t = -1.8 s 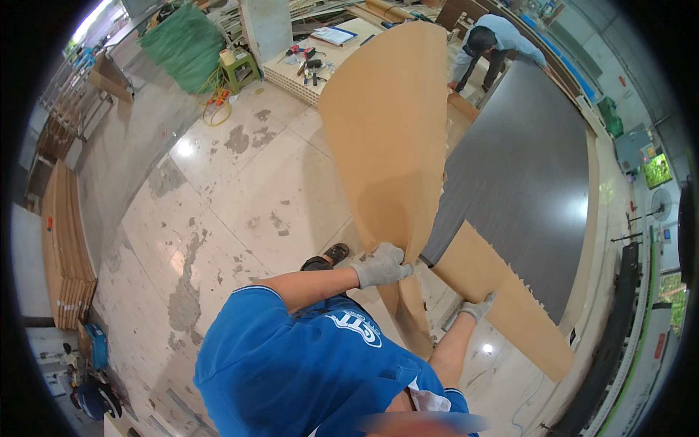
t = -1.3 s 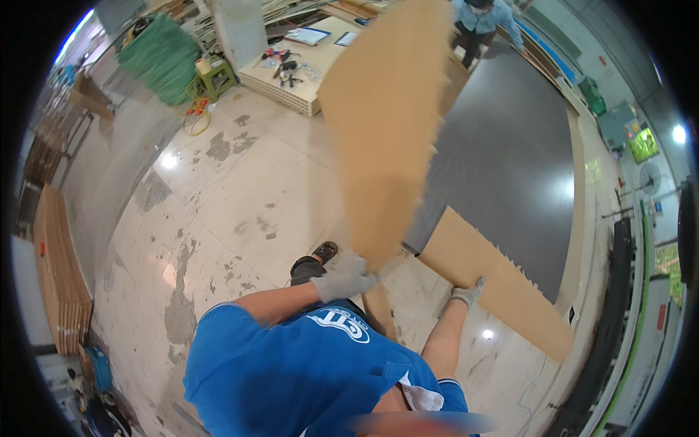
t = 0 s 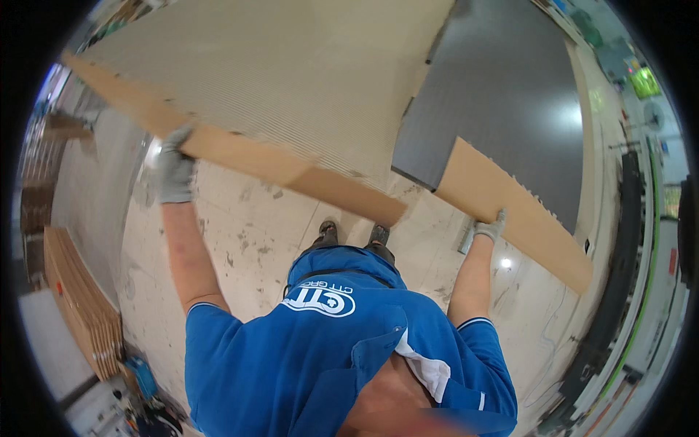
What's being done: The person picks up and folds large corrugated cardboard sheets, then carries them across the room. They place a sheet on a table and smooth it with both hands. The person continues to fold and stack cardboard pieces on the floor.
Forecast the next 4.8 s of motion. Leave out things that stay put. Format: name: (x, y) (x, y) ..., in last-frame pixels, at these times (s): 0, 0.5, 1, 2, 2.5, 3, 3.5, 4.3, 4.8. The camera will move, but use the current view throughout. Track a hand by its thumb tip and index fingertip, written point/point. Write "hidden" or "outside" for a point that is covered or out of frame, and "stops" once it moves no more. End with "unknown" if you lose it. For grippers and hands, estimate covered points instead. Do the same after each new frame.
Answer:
large brown corrugated cardboard sheet: (278, 82) (383, 33) outside (313, 83) (333, 113) (347, 111) (354, 101) (368, 100) (360, 95)
dark grey wooden door panel: (502, 98) (502, 98) (502, 98) (499, 96) (487, 90) (497, 102) (490, 91) (479, 76) (482, 84)
left hand: (182, 129)/(182, 121) (310, 90)/(305, 76) (146, 16)/(152, 9) (170, 119)/(173, 110) (182, 148)/(183, 135) (271, 166)/(272, 160) (263, 158)/(263, 153) (305, 159)/(302, 153) (318, 163)/(317, 158)
right hand: (505, 209)/(499, 201) (498, 207)/(493, 201) (493, 206)/(490, 205) (511, 209)/(501, 207) (527, 207)/(518, 210) (522, 206)/(514, 207) (526, 214)/(517, 214) (527, 215)/(516, 217) (512, 213)/(502, 213)

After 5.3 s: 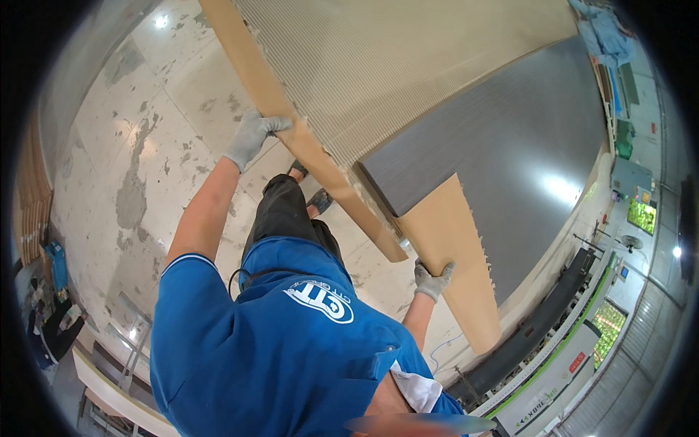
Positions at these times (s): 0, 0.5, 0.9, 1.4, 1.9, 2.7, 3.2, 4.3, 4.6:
large brown corrugated cardboard sheet: (366, 66) (362, 64) (370, 51) (374, 56) (439, 39) (650, 102) (570, 243) (491, 183) (477, 206)
large brown corrugated cardboard sheet: (455, 253) (456, 254) (456, 253) (453, 255) (453, 285) (530, 278) stops
dark grey wooden door panel: (513, 153) (516, 153) (516, 144) (500, 152) (528, 259) stops
left hand: (287, 123)/(289, 113) (287, 125)/(291, 117) (292, 123)/(296, 112) (317, 122)/(321, 108) (360, 151)/(369, 130) (347, 85)/(354, 81) (430, 114)/(438, 107) (422, 161)/(438, 124) (417, 159)/(441, 128)
right hand: (455, 263)/(445, 254) (455, 262)/(447, 255) (453, 261)/(444, 253) (448, 262)/(435, 250) (393, 257)/(399, 235) (498, 187)/(517, 173) (476, 357)/(494, 347) (382, 297)/(381, 297) (427, 253)/(452, 238)

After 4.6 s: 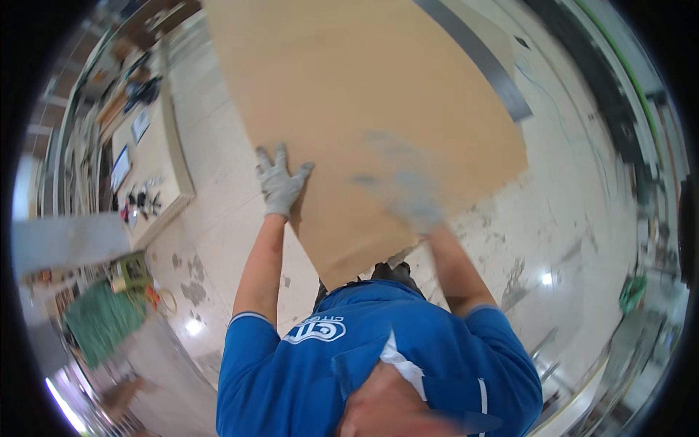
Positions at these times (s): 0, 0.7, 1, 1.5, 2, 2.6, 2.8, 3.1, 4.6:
large brown corrugated cardboard sheet: (366, 104) (338, 88) (348, 69) (398, 60) (415, 45) (412, 50) (412, 44) (400, 50) (416, 53)
large brown corrugated cardboard sheet: (494, 44) (494, 44) (494, 44) (494, 44) (504, 93) (579, 85) (590, 77) (570, 64) (473, 73)
left hand: (312, 169)/(283, 146) (219, 146)/(213, 142) (315, 122)/(299, 105) (431, 120)/(424, 96) (479, 118)/(467, 89) (478, 120)/(465, 93) (482, 118)/(471, 94) (485, 116)/(475, 93) (483, 108)/(480, 119)
right hand: (373, 200)/(364, 169) (406, 132)/(419, 111) (404, 134)/(416, 114) (540, 123)/(542, 123) (507, 123)/(517, 123) (574, 118)/(569, 119) (584, 117)/(581, 113) (569, 129)/(567, 125) (541, 79)/(533, 78)

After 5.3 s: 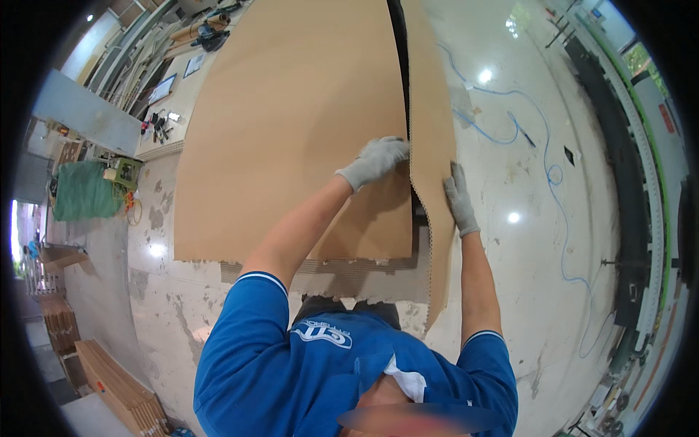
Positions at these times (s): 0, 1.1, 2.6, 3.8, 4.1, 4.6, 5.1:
large brown corrugated cardboard sheet: (300, 120) (313, 104) (308, 109) (317, 115) stops
large brown corrugated cardboard sheet: (434, 131) (426, 150) (423, 172) (413, 112) (415, 93) (407, 116) (418, 115)
left hand: (406, 164)/(413, 159) (412, 184)/(395, 183) (407, 186)/(389, 186) (435, 164)/(434, 139) (437, 167)/(435, 143) (435, 162)/(421, 148) (355, 288)/(332, 304)
right hand: (442, 180)/(451, 163) (509, 191)/(510, 187) (443, 209)/(445, 199) (535, 167)/(533, 163) (561, 146)/(552, 150) (398, 58)/(406, 42) (403, 175)/(380, 162)

